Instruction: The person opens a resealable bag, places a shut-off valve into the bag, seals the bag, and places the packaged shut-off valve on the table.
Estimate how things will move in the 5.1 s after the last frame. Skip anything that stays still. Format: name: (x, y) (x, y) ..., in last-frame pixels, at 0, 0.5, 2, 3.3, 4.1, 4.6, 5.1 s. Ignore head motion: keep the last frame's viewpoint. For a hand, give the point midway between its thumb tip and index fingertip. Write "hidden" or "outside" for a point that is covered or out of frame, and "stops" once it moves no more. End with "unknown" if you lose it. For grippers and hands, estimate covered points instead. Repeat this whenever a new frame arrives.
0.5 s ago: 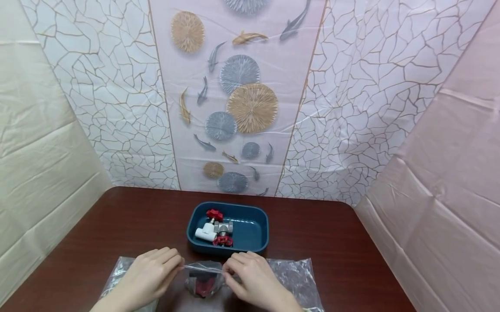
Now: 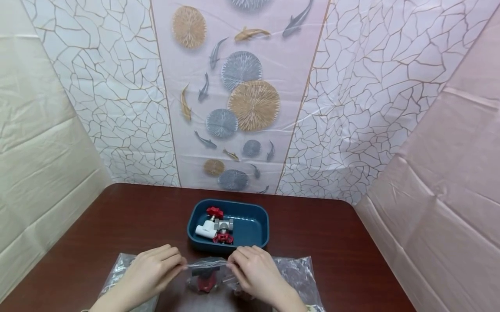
clear zip bag containing black valve with red handwheel: (206, 276) (207, 275) hidden (196, 279) (201, 277) stops
right hand: (233, 263) (231, 261) (195, 268) (208, 266) (218, 263) (225, 263) unknown

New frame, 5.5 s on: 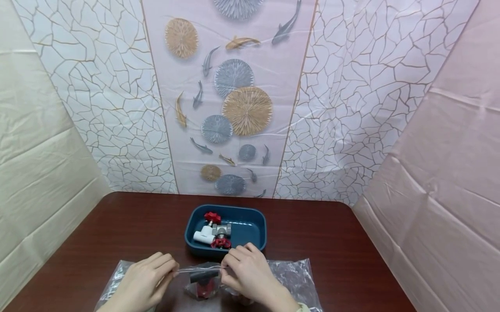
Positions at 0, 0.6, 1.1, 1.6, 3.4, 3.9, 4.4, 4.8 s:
clear resealable plastic bag: (119, 280) (119, 280) (119, 280) (119, 280) (119, 280) (119, 280) (143, 285) (146, 262)
right hand: (229, 267) (232, 267) (234, 267) (234, 271) outside outside (144, 303) (157, 252)

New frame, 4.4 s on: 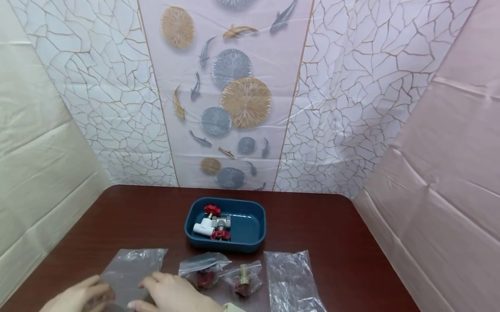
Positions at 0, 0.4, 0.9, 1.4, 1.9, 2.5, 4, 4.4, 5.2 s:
clear resealable plastic bag: (131, 276) (128, 252) (174, 227) (185, 224) (175, 223) (180, 209) (142, 220) (137, 222) (143, 226)
left hand: (120, 296) (130, 242) (183, 227) (197, 225) (183, 214) (171, 215) (167, 212) (168, 212) (172, 215)
right hand: (144, 294) (156, 244) (186, 216) (197, 217) (201, 218) (216, 214) (221, 213) (220, 222) (221, 227)

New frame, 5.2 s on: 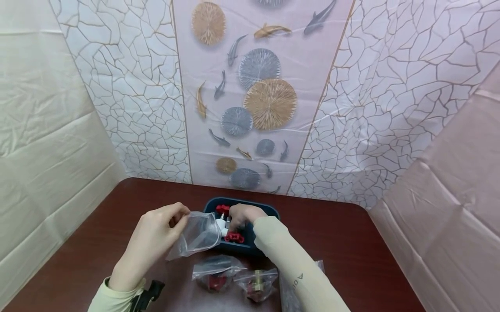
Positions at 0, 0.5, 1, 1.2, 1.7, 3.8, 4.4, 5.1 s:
clear resealable plastic bag: (196, 235) (197, 233) (195, 232) (194, 233) (196, 234) (184, 251) (168, 262) (160, 262)
silver metal valve with red handwheel: (235, 231) (239, 228) (239, 226) (237, 227) (236, 228) (207, 235) (184, 248) (176, 249)
right hand: (236, 229) (236, 220) (240, 219) (239, 225) (240, 225) (216, 235) (194, 244) (184, 242)

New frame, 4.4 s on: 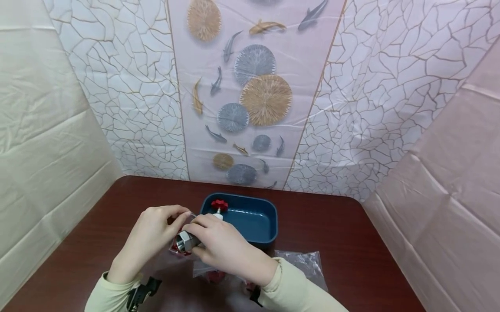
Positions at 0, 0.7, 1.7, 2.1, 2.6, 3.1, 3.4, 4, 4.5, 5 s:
clear resealable plastic bag: (169, 256) (160, 257) (164, 263) (166, 264) (180, 254) stops
silver metal valve with red handwheel: (184, 242) (176, 244) (178, 254) stops
left hand: (196, 214) (195, 218) (197, 230) (193, 229) (184, 239) (172, 252) (169, 256) (170, 262) (163, 262) (158, 265)
right hand: (194, 238) (183, 237) (182, 252) (184, 248) (198, 231) (206, 236) (207, 238) (206, 247) (212, 245) (213, 246)

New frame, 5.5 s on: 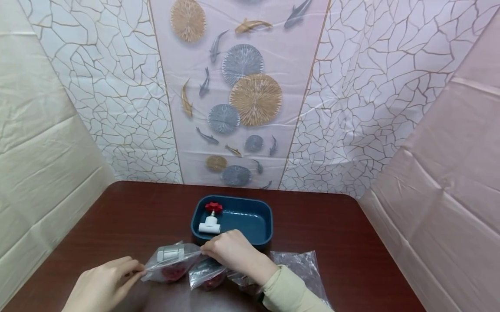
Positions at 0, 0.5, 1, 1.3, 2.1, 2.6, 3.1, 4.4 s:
left hand: (149, 273) (147, 273) (148, 271) (152, 268) (155, 269) (164, 263) (201, 254) (198, 259)
right hand: (207, 250) (206, 251) (206, 252) (205, 253) (202, 254) (204, 254) (205, 255) (206, 260)

